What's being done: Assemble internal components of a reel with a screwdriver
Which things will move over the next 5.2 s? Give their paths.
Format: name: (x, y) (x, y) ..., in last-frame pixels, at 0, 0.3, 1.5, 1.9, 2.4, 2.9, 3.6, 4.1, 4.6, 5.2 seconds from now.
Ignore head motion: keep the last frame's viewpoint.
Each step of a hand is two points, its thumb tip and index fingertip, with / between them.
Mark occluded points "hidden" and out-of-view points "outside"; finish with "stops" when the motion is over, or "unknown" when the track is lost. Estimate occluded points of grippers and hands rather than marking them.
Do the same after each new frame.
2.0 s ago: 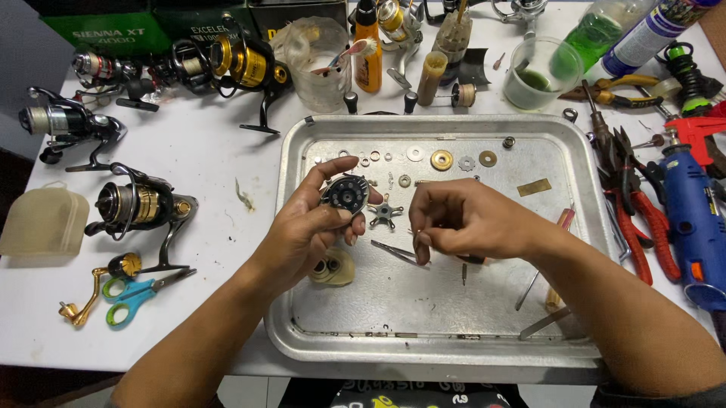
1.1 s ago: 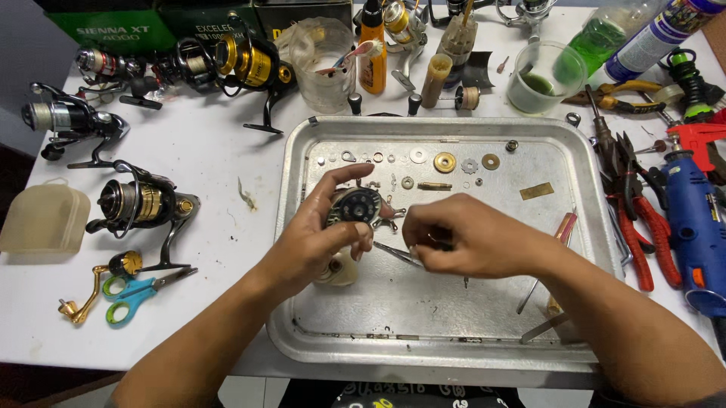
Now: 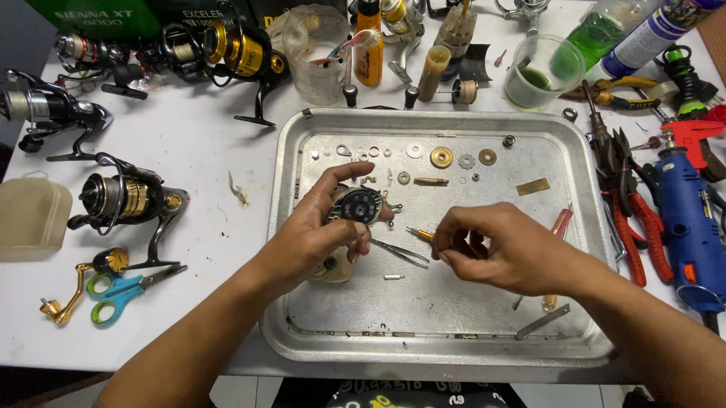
round black and gold reel side plate: (356, 206) (366, 221) (356, 211) (364, 218) (368, 223) (379, 221) (373, 227) (371, 228) (370, 234) (372, 236)
thin dark screwdriver bit: hidden hidden (396, 210) (384, 220) (387, 226) (395, 220) hidden hidden hidden hidden
left hand: (359, 230)/(371, 170) (386, 246)/(385, 185) (378, 229)/(373, 182) (379, 234)/(375, 194) (383, 238)/(370, 212) (382, 232)/(395, 199) (374, 236)/(392, 202) (375, 241)/(391, 207) (381, 246)/(397, 212) (384, 244)/(400, 216)
right hand: (443, 259)/(445, 259) (423, 250)/(423, 244) (405, 210)/(403, 200) (390, 224)/(390, 212) (395, 229)/(394, 217) (404, 222)/(403, 213) (397, 228)/(393, 233) (384, 234)/(389, 241) (391, 239)/(391, 239) (394, 239)/(397, 243)

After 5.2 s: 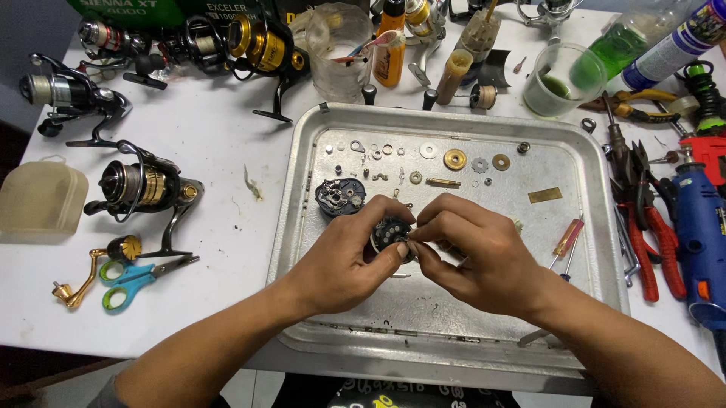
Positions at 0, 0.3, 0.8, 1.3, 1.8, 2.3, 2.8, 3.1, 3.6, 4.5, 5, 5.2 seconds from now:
round black and gold reel side plate: (390, 236) (389, 235) (389, 235) (389, 235) (395, 242) (401, 250) (401, 249) (398, 230) (392, 209) (382, 205) stops
left hand: (402, 244)/(418, 217) (396, 250)/(410, 223) (398, 246)/(412, 218) (398, 246)/(412, 217) (406, 253)/(416, 222) (410, 256)/(423, 229) (410, 252)/(423, 229) (401, 230)/(416, 206) (396, 222)/(395, 181) (389, 216)/(394, 178) (383, 217)/(385, 184) (384, 220)/(387, 186)
right hand: (413, 240)/(415, 243) (411, 237)/(414, 244) (411, 238)/(414, 246) (403, 248)/(411, 254) (419, 248)/(433, 252) (420, 243)/(432, 250) (417, 239)/(419, 243) (416, 225)/(415, 224) (426, 210)/(427, 207) (402, 218)/(407, 220) (399, 219)/(403, 223) (396, 217)/(402, 226)

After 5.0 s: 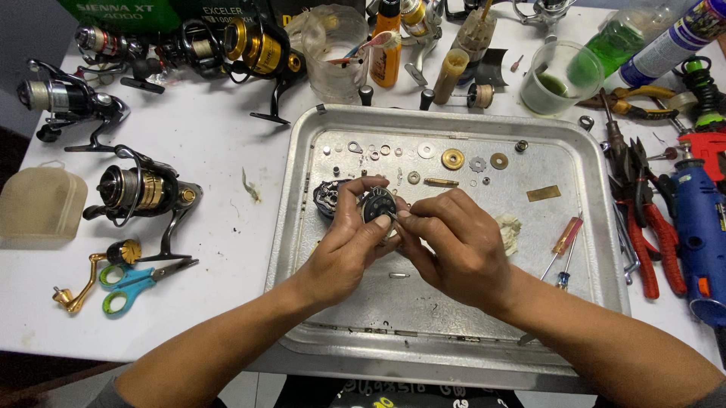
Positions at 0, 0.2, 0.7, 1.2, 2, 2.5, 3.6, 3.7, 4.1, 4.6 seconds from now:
round black and gold reel side plate: (378, 209) (378, 209) (377, 210) (383, 213) (392, 217) (393, 220) stops
left hand: (382, 218)/(384, 185) (383, 221)/(385, 187) (381, 219)/(385, 189) (385, 221)/(393, 192) (392, 225)/(405, 195) (395, 226)/(407, 196) (394, 231)/(405, 201) (404, 235)/(417, 204) (410, 244)/(424, 209) (399, 227)/(413, 200)
right hand: (398, 220)/(402, 224) (395, 218)/(401, 227) (394, 219)/(394, 230) (402, 222)/(411, 222) (422, 214)/(420, 209) (425, 220)/(421, 209) (418, 228)/(408, 221) (416, 227)/(404, 222) (415, 235)/(407, 225) (418, 230)/(415, 223)

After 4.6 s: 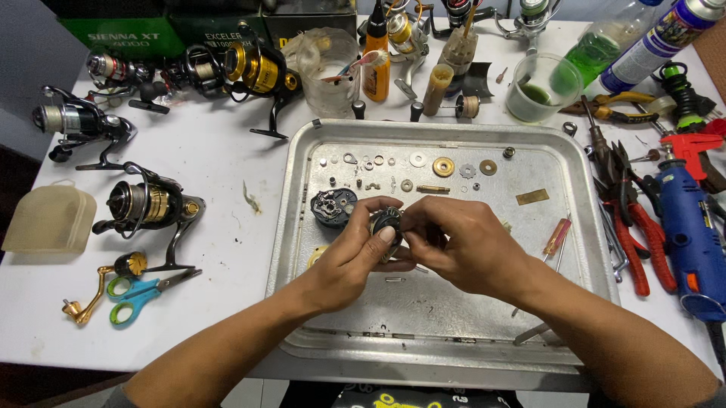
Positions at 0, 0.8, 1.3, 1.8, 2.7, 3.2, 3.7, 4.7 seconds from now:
round black and gold reel side plate: (386, 228) (384, 225) (360, 208) (360, 209) (358, 209) (362, 210) (384, 226) (391, 234)
thin dark screwdriver bit: hidden hidden hidden hidden hidden (454, 201) (408, 233) (403, 238)
left hand: (388, 231)/(401, 206) (381, 230)/(388, 202) (362, 204)/(367, 185) (359, 204)/(366, 182) (359, 204)/(365, 183) (359, 222)/(377, 181) (388, 243)/(402, 195) (392, 247)/(407, 210)
right hand: (406, 234)/(404, 227) (401, 239)/(404, 234) (511, 167)/(509, 167) (484, 197)/(486, 196) (471, 200)/(474, 195) (464, 204)/(457, 200) (422, 233)/(412, 224) (412, 240)/(406, 236)

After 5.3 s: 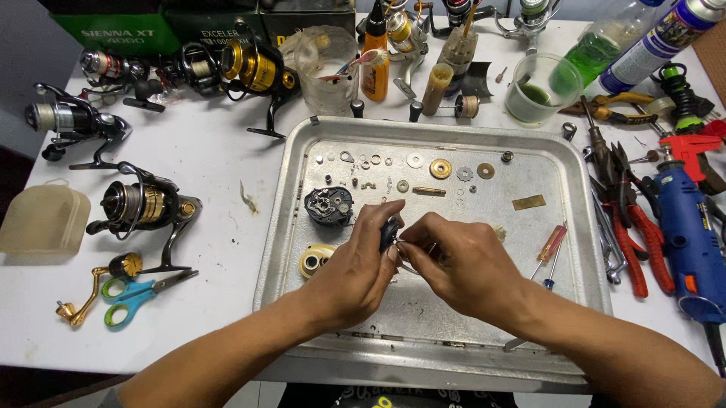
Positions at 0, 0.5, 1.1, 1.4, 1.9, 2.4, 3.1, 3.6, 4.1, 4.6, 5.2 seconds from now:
round black and gold reel side plate: (389, 233) (390, 232) (388, 239) (381, 225) (387, 229) (392, 235) (387, 228) (390, 228) (384, 218) (377, 225) (368, 211)
black and orange screwdriver: (450, 254) (450, 254) (450, 254) (450, 254) (450, 254) (450, 254) (450, 254) (450, 254) (450, 254) (450, 254) (433, 248)
thin dark screwdriver bit: (397, 240) (399, 240) (405, 237) (408, 236) (406, 231) hidden hidden hidden hidden hidden (446, 236)
left hand: (391, 245)/(403, 198) (388, 245)/(402, 204) (395, 257)/(400, 219) (390, 241)/(397, 201) (395, 250)/(403, 208) (392, 241)/(414, 222) (396, 250)/(401, 210) (390, 242)/(408, 201) (390, 243)/(398, 192) (382, 245)/(390, 202) (385, 230)/(381, 184)
right hand: (408, 248)/(407, 242) (399, 247)/(400, 247) (405, 245)/(404, 245) (415, 229)/(412, 228) (409, 235)/(408, 237) (414, 238)/(411, 238) (418, 227)/(414, 228) (416, 217)/(423, 240) (417, 219)/(420, 216) (424, 206)/(428, 216) (439, 250)/(441, 235)

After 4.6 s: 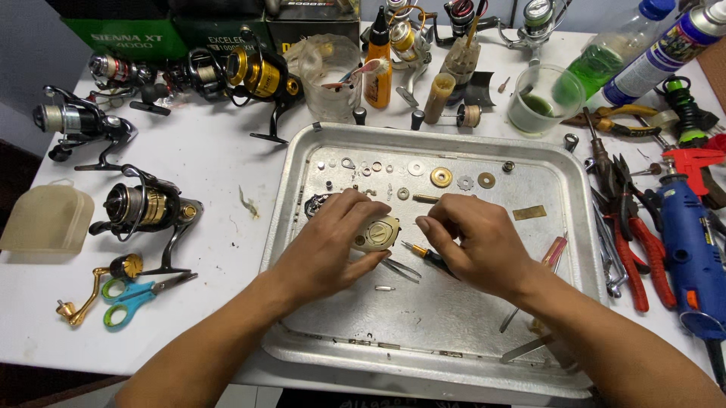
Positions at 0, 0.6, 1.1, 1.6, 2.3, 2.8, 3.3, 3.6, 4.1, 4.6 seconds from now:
round black and gold reel side plate: (377, 233) (368, 220) (376, 231) (380, 241) (380, 246) (370, 214) (376, 210) (378, 209) (380, 216) (383, 218)
black and orange screwdriver: (432, 258) (430, 259) (433, 235) (404, 249) (398, 244) (433, 281) (432, 285) (442, 300) (443, 293) (443, 293)
left hand: (381, 254)/(390, 211) (385, 239)/(382, 193) (390, 250)/(388, 209) (394, 262)/(393, 220) (398, 268)/(394, 224) (376, 224)/(383, 196) (366, 212)/(380, 200) (376, 226)/(383, 189) (383, 236)/(387, 191) (384, 237)/(392, 197)
right hand: (424, 216)/(428, 226) (438, 260)/(441, 245) (465, 244)/(448, 230) (434, 259)/(423, 235) (423, 260)/(421, 233) (453, 296)/(453, 278) (452, 296)/(451, 282) (460, 302)/(453, 274) (470, 216)/(471, 203) (468, 213)/(467, 205)

